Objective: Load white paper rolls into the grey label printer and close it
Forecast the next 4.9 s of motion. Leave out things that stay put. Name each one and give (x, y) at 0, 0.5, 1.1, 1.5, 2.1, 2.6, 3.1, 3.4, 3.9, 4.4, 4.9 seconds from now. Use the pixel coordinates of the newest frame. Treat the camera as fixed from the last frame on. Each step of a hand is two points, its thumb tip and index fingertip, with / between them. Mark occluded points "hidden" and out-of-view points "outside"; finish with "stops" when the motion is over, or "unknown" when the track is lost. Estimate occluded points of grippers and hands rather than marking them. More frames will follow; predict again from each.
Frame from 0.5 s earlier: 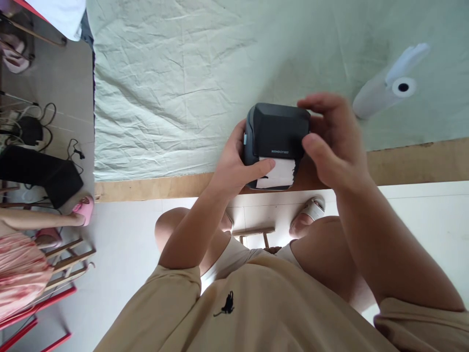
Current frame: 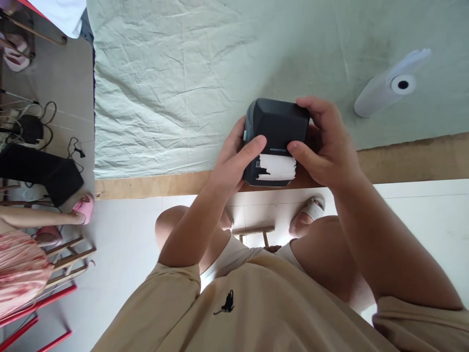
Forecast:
white paper roll with wide black core: (276, 167) (269, 165) (276, 138) (280, 140) (357, 112) (329, 110) stops
white paper roll with narrow core: (381, 95) (381, 95) (381, 95) (381, 95) (381, 95) (381, 95) (389, 92) (385, 96) (385, 99) outside (282, 133)
left hand: (266, 119)/(270, 120) (234, 114)/(250, 136) (237, 113)/(253, 141) (260, 113)/(270, 142) (246, 115)/(265, 134) (247, 116)/(266, 134) (250, 113)/(265, 130) (250, 110)/(266, 128) (249, 109)/(263, 136) (260, 117)/(266, 133) (265, 126)/(269, 132)
right hand: (285, 148)/(291, 104) (286, 150)/(292, 108) (297, 121)/(291, 126) (287, 148)/(278, 131) (311, 123)/(336, 111) (332, 128)/(347, 83) (359, 107)/(395, 77) (355, 115)/(380, 77) (355, 120)/(389, 64) (385, 108)/(461, 14) (303, 131)/(287, 142)

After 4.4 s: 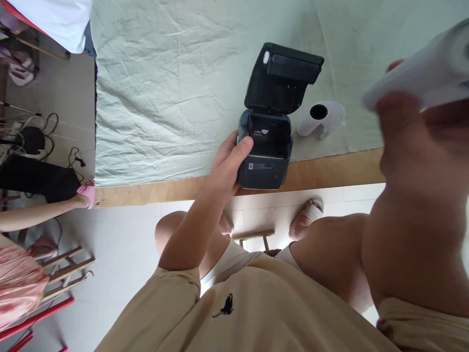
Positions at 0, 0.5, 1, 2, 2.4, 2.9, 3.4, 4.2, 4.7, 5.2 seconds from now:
white paper roll with narrow core: (421, 73) (269, 140) (265, 150) (265, 152) (265, 172) (264, 171) (263, 167) (268, 141) (292, 138) hidden
left hand: (250, 125)/(257, 139) (255, 133)/(260, 138) (267, 157)/(255, 133) (266, 160)/(247, 118) (261, 163)/(244, 118) (263, 130)/(257, 133) (227, 118)/(247, 138) (232, 122)/(245, 148) (234, 122)/(247, 143) (230, 125)/(245, 138)
right hand: (360, 115)/(419, 33) (291, 137)/(276, 147) (312, 129)/(316, 78) (274, 149)/(312, 53) (295, 137)/(309, 145) (267, 150)/(300, 151) (270, 154)/(295, 152) (283, 137)/(279, 144) (299, 146)/(294, 120) unknown

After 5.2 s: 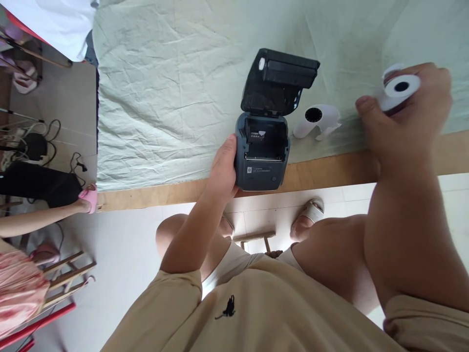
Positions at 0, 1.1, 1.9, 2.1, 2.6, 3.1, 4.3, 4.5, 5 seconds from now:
white paper roll with wide black core: (308, 121) (273, 138) (265, 151) (264, 153) (266, 176) (268, 173) (270, 162) (271, 163) (267, 173)
left hand: (228, 129)/(243, 141) (232, 127)/(245, 143) (267, 149)/(248, 128) (267, 154)/(248, 128) (257, 139)/(256, 138) (254, 135)/(259, 140) (264, 143)/(267, 151) (264, 143)/(266, 154) (237, 131)/(254, 140)

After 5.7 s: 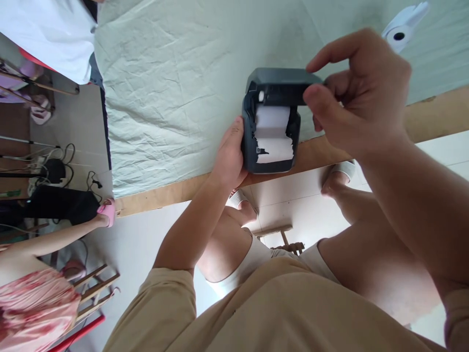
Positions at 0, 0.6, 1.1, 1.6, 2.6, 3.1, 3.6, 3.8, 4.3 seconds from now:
white paper roll with wide black core: (273, 121) (279, 122) (387, 55) (325, 91) (321, 95) stops
white paper roll with narrow core: (392, 40) (392, 40) (392, 40) (392, 40) (380, 63) (390, 59) (338, 69) (291, 103) (276, 137)
left hand: (241, 113)/(257, 119) (249, 111)/(263, 123) (249, 111)/(267, 120) (244, 112)/(258, 123) (245, 111)/(264, 120) (245, 112)/(263, 119) (244, 108)/(265, 120) (246, 105)/(267, 119) (254, 114)/(267, 125)
right hand: (298, 97)/(302, 85) (277, 129)/(288, 121) (340, 73)/(358, 64) (308, 112)/(324, 74) (358, 87)/(377, 39) (370, 86)/(381, 32) (312, 103)/(305, 55) (292, 118)/(277, 103) (277, 156)/(276, 158)

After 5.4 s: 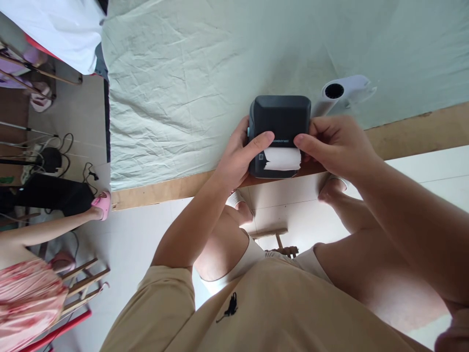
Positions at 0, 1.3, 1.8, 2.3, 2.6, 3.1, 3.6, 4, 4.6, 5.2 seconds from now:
white paper roll with wide black core: (328, 98) (328, 98) (328, 98) (328, 98) (328, 98) (329, 99) (330, 106) (364, 78) (283, 125) (279, 139)
white paper roll with narrow core: (282, 158) hidden (284, 136) (450, 46) (405, 70) stops
right hand: (285, 140)/(313, 150) (310, 94)/(359, 105) (294, 145)/(287, 121) (403, 56)/(416, 34) (386, 80)/(418, 33) (312, 116)/(325, 80) (316, 121)/(318, 95) (330, 111)/(358, 58) (290, 124)/(285, 130) (306, 129)/(311, 103)

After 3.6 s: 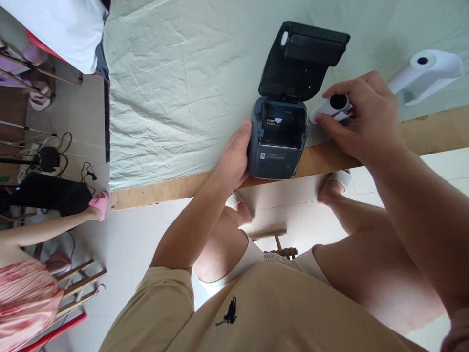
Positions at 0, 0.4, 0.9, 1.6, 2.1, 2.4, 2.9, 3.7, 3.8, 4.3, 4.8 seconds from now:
white paper roll with wide black core: (330, 109) (362, 81) (284, 126) (279, 140) (281, 161) (280, 161) (280, 159) (276, 140) (276, 125) (280, 131) (374, 61)
left hand: (250, 113)/(271, 127) (249, 116)/(271, 127) (255, 114)/(273, 127) (280, 135)/(268, 125) (279, 138)/(269, 123) (275, 124)/(271, 127) (275, 119)/(275, 123) (243, 113)/(261, 124) (243, 114)/(260, 126) (250, 113)/(264, 129) (248, 110)/(267, 125)
right hand: (315, 123)/(317, 98) (330, 113)/(357, 62) (290, 126)/(286, 131) (306, 130)/(311, 105) (295, 127)/(292, 95) (283, 138)/(285, 105) (283, 140)/(285, 102) (302, 124)/(303, 110) (324, 89)/(319, 93) (278, 131)/(287, 128) (340, 62)/(352, 50)

